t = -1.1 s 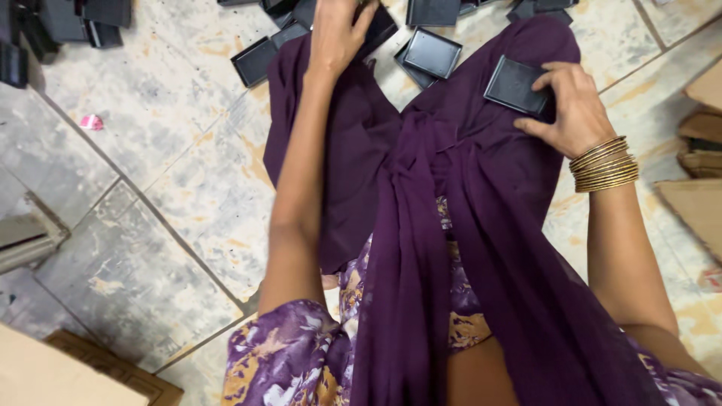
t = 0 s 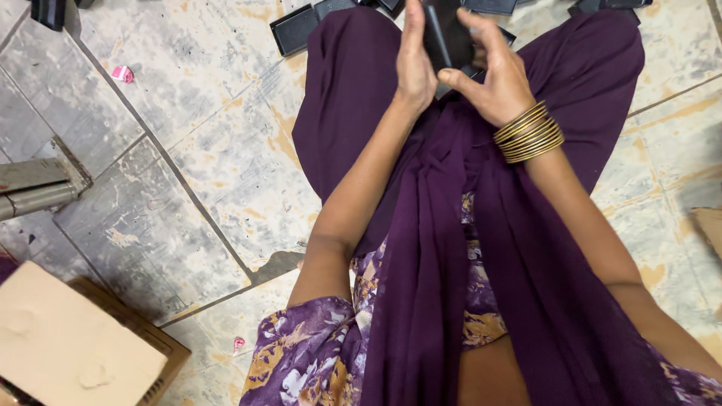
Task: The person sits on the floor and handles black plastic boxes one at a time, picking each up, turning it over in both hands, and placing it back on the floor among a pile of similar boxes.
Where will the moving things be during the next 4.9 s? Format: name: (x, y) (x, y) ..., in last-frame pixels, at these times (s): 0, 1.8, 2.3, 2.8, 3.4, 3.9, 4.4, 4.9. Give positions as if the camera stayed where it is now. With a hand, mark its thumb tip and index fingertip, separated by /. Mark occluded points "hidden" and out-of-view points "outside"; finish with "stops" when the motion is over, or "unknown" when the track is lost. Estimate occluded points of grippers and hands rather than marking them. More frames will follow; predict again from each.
black ridged plastic box: hidden hidden hidden outside (498, 93) (478, 46) (476, 40) (467, 45)
small black plastic box: hidden hidden hidden (477, 37) (607, 43) (596, 58) (609, 56) (496, 44)
left hand: (409, 10)/outside (313, 2)/outside outside (441, 7)/outside (505, 75)/(504, 53) (480, 23)/(493, 15) (450, 5)/(493, 10) (458, 16)/outside

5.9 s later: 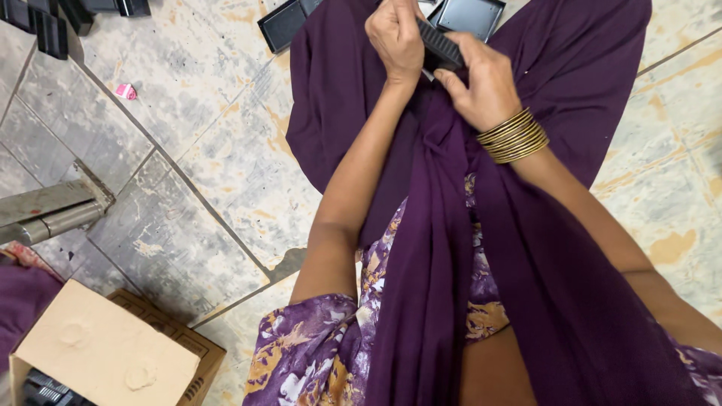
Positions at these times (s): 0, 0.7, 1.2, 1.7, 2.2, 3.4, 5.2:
black ridged plastic tray: (283, 25) (291, 17) (324, 9) (415, 6) outside (427, 10) hidden
glossy black plastic box: (469, 17) (469, 17) (469, 17) (467, 17) outside (450, 4) hidden
left hand: outside/(417, 16) (294, 40)/outside outside outside outside outside outside
right hand: (442, 74)/(450, 44) (651, 18)/outside unknown

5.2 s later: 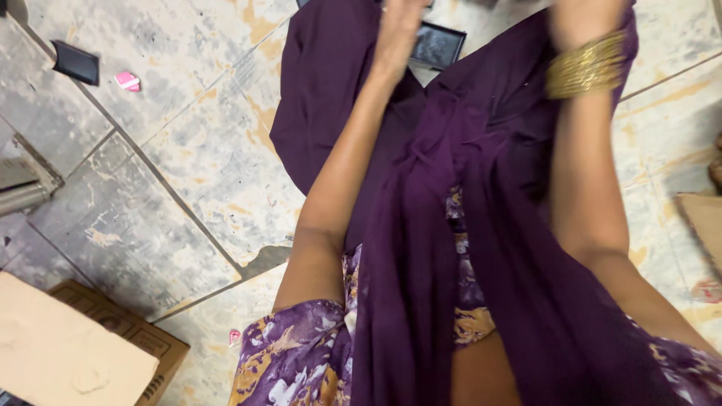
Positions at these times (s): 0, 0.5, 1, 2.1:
black plastic box shell: hidden (375, 5) (406, 20) (403, 15)

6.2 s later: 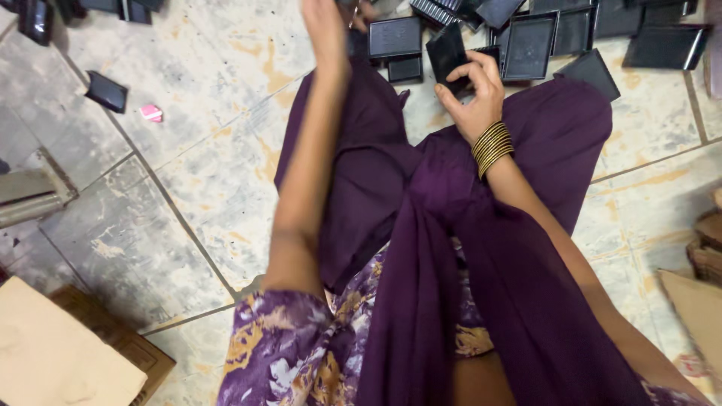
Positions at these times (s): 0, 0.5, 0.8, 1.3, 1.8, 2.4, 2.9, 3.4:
small black plastic box: (449, 56) (563, 146) (564, 204) (562, 174) (506, 166) (496, 160) (491, 158) (489, 158)
black ridged plastic box: (353, 14) (449, 89) (537, 158) (507, 149) (481, 141) (478, 148) (474, 145) (473, 142)
left hand: outside (418, 92)/(416, 106) (504, 161)/(497, 171) (477, 124)/(489, 121) (469, 124)/(494, 97) (464, 129)/(491, 101) (458, 127)/(487, 100) (457, 124)/(482, 101)
right hand: (438, 88)/(454, 77) (541, 176)/(569, 164) (537, 217)/(577, 192) (548, 194)/(590, 178) (497, 189)/(525, 181) (479, 177)/(522, 134) (483, 172)/(522, 132) (474, 173)/(513, 133)

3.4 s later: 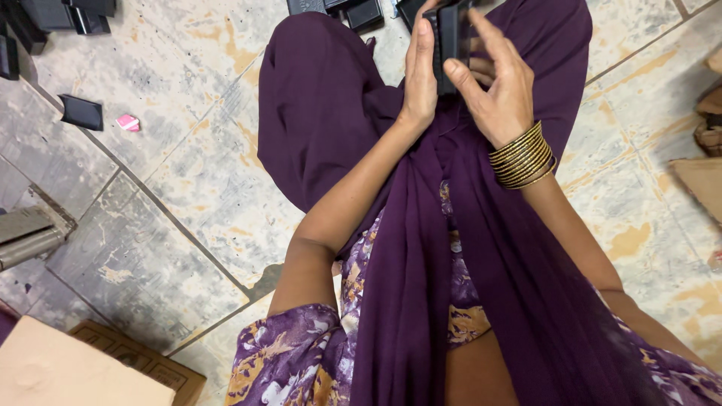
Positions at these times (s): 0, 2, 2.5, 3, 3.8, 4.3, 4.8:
black plastic box shell: hidden hidden hidden outside (469, 65) (435, 48) (443, 39)
small black plastic box: hidden hidden hidden hidden (533, 21) (469, 41) (463, 34)
right hand: (445, 67)/(475, 9) (463, 12)/(468, 14) outside (471, 3)/(479, 4) (530, 50)/(559, 23) (456, 73)/(483, 33) (442, 69)/outside

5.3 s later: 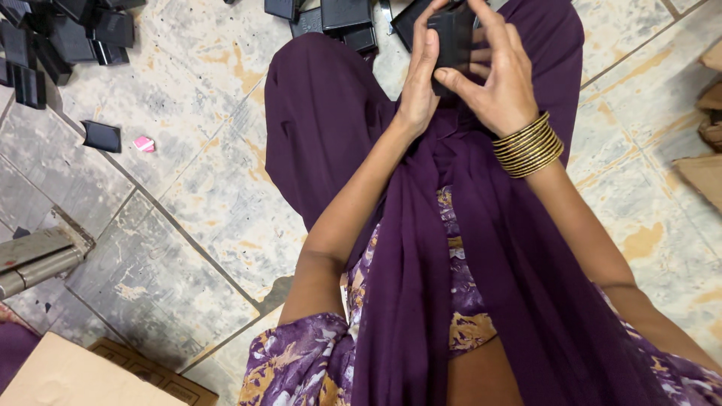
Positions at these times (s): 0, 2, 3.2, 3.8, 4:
small black plastic box: hidden (510, 68) (460, 22) hidden hidden
black ridged plastic tray: (407, 24) (440, 43) (442, 30) (446, 30) (437, 41)
left hand: (423, 33)/(441, 3) (426, 29)/(424, 6) (425, 4)/outside (395, 4)/outside (392, 3)/(403, 21)
right hand: (438, 79)/outside (526, 57)/(531, 8) (449, 42)/outside (445, 59)/outside (443, 71)/(457, 25)

